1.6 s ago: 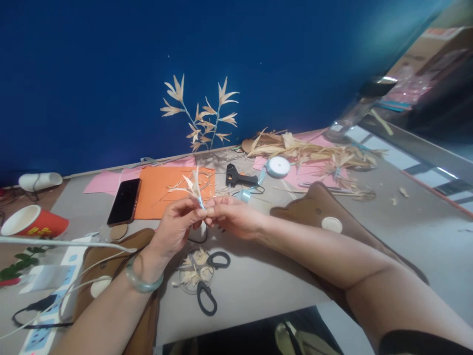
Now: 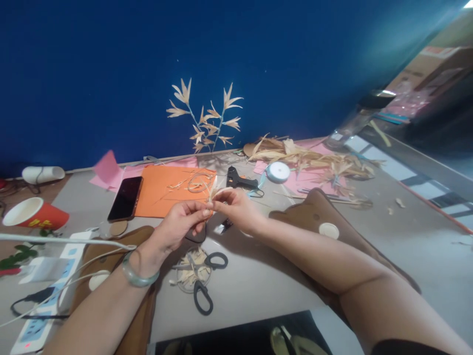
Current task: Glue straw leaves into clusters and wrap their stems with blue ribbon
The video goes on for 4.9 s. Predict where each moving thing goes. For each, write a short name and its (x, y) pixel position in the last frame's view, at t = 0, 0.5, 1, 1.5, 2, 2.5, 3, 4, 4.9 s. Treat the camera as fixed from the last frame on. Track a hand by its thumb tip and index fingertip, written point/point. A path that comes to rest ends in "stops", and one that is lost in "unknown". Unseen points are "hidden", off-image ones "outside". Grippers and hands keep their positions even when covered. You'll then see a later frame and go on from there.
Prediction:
straw leaf cluster with blue-wrapped stem: (212, 191) (212, 192) (213, 192) (211, 195) (205, 192) (202, 188) (199, 189) (200, 189) (202, 198)
left hand: (214, 211)/(213, 211) (214, 210)/(209, 219) (211, 210)/(211, 222) (216, 217)/(210, 226) (213, 212)/(202, 216) (211, 205)/(202, 209) (210, 203)/(204, 213) (209, 203)/(201, 213) (211, 210)/(200, 213)

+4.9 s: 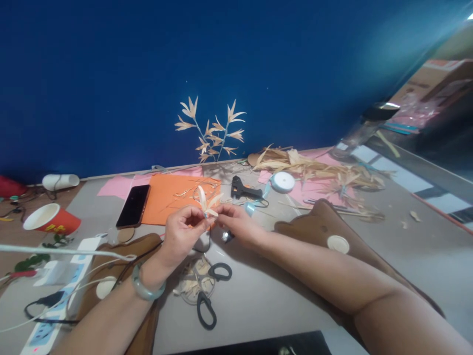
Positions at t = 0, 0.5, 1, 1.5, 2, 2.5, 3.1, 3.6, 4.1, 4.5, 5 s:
straw leaf cluster with blue-wrapped stem: (206, 207) (199, 209) (196, 195) (209, 204) (210, 204) (209, 206) (201, 196) (197, 194) (207, 197) (214, 200) (222, 200)
left hand: (215, 220)/(204, 223) (213, 215)/(210, 223) (207, 209)/(205, 216) (212, 217)/(207, 220) (212, 217)/(205, 221) (212, 218)/(203, 220) (209, 210)/(205, 219) (207, 208)/(204, 216) (212, 216)/(203, 217) (215, 219)/(195, 204) (222, 230)/(205, 205)

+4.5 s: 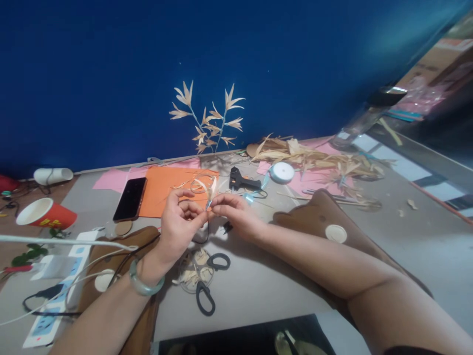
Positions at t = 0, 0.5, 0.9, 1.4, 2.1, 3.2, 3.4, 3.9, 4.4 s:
straw leaf cluster with blue-wrapped stem: (211, 191) (219, 192) (220, 190) (217, 190) (219, 192) (206, 190) (201, 187) (218, 201) (221, 190)
left hand: (212, 210)/(192, 196) (220, 222)/(203, 197) (210, 204)/(210, 213) (217, 210)/(216, 216) (212, 206)/(212, 215) (211, 208)/(204, 210) (210, 206)/(199, 210) (216, 211)/(208, 211) (213, 208)/(210, 210)

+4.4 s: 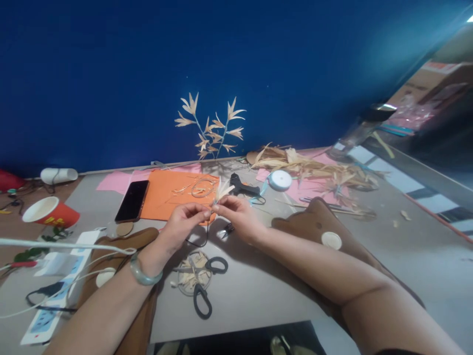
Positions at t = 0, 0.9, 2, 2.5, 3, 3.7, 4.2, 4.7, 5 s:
straw leaf cluster with blue-wrapped stem: (221, 194) (212, 208) (209, 215) (209, 214) (206, 213) (215, 194) (209, 190) stops
left hand: (213, 212)/(210, 213) (204, 207)/(202, 202) (207, 211)/(205, 204) (205, 208)/(203, 203) (203, 204)/(200, 204) (210, 213)/(211, 211) (210, 214)/(212, 214) (208, 212)/(216, 211) (209, 215)/(213, 216)
right hand: (212, 206)/(217, 210) (213, 209)/(212, 213) (211, 216)/(211, 222) (212, 216)/(211, 220) (212, 216)/(212, 222) (210, 206)/(215, 209) (207, 208)/(210, 213) (211, 210)/(215, 213) (211, 209)/(211, 211)

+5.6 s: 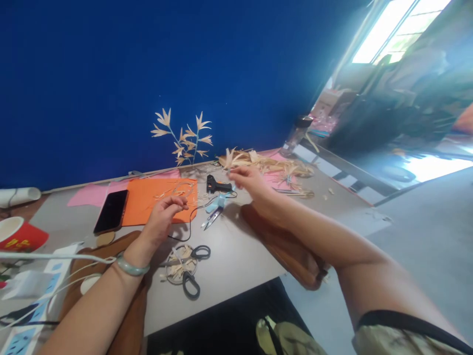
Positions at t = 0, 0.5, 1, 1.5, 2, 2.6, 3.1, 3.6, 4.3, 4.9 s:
straw leaf cluster with blue-wrapped stem: (229, 163) (268, 165) (265, 168) hidden hidden hidden hidden hidden hidden hidden
left hand: (184, 207)/(181, 206) (173, 207)/(174, 208) (176, 200)/(176, 210) (193, 208)/(192, 218) (190, 204)/(191, 215) (166, 190)/(175, 201) (162, 189)/(171, 196) (161, 189)/(168, 195) (151, 187)/(157, 192) (155, 187)/(161, 193)
right hand: (227, 175)/(228, 177) (272, 172)/(272, 175) (267, 174)/(269, 175) (191, 213)/(195, 210) (190, 202)/(192, 208) (212, 239)/(221, 245) (202, 237)/(192, 234) (199, 234)/(201, 236) (201, 230)/(202, 234) (186, 241)/(185, 244)

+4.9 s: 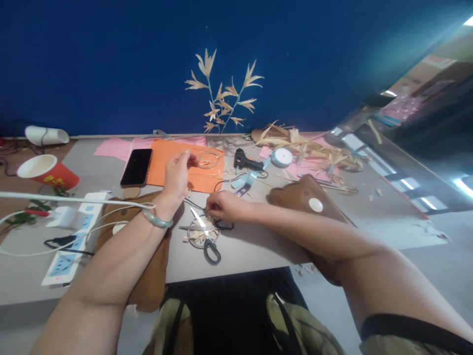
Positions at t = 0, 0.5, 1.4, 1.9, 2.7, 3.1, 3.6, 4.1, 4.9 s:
single pale straw leaf: (211, 218) (217, 199) (225, 179) (224, 169) (221, 166) (213, 158) (214, 157) stops
thin stem piece: hidden hidden hidden hidden hidden hidden hidden (227, 185) (219, 171)
left hand: (189, 149)/(194, 157) (207, 157)/(208, 167) (225, 179)/(222, 179) (221, 171)/(221, 174) (221, 177)/(217, 177) (215, 168)/(210, 167) unknown
right hand: (211, 212)/(209, 214) (217, 188)/(220, 190) (220, 181)/(222, 183) (223, 167)/(228, 172) (224, 165)/(227, 173) (226, 207)/(228, 207) (226, 206)/(226, 208) (226, 193)/(227, 195) (217, 170)/(219, 173)

